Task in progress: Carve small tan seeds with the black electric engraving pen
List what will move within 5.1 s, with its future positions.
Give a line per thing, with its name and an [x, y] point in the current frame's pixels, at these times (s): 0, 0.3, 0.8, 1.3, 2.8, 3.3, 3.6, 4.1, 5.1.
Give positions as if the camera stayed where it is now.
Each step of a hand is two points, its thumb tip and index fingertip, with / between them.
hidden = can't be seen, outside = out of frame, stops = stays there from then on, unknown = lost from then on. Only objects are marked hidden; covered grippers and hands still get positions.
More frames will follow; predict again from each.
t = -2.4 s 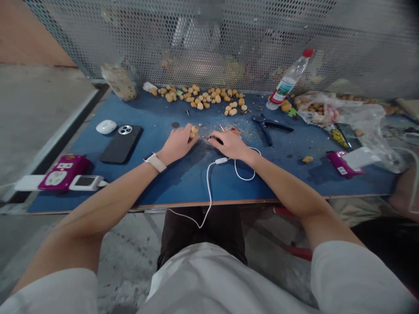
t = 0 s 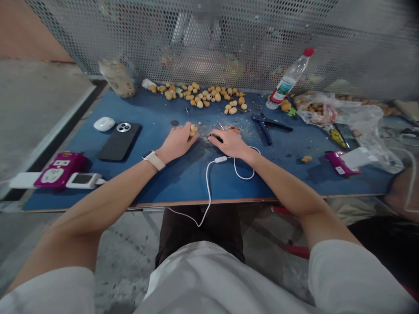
left hand: [193, 135]/[191, 134] [194, 137]/[192, 136] [196, 138]/[191, 135] [196, 139]/[191, 137] [198, 139]/[193, 136] [198, 140]/[193, 136] [198, 139]/[192, 135] [198, 135]/[195, 129] [200, 140]/[200, 132]

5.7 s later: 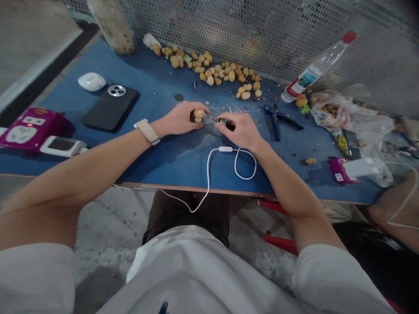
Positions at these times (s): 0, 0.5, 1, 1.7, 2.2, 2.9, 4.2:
left hand: [202, 125]/[208, 115] [202, 125]/[207, 119] [201, 126]/[203, 124] [197, 118]/[200, 116] [196, 119]/[200, 117] [200, 125]/[200, 117] [201, 124]/[201, 118]

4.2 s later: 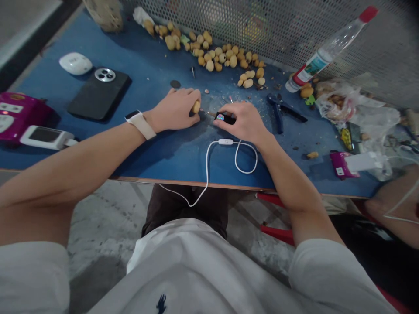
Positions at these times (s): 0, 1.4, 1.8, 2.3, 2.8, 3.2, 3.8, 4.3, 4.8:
left hand: [199, 115]/[200, 108] [199, 112]/[200, 108] [195, 114]/[200, 106] [199, 109]/[204, 103] [207, 108]/[204, 98] [210, 104]/[202, 97] [208, 110]/[203, 99] stops
right hand: [210, 121]/[213, 120] [210, 122]/[213, 119] [210, 122]/[213, 118] [212, 118]/[215, 116] [213, 118]/[216, 115] [215, 115]/[218, 110] [214, 115]/[217, 111] [214, 117]/[217, 116] [213, 116]/[216, 115]

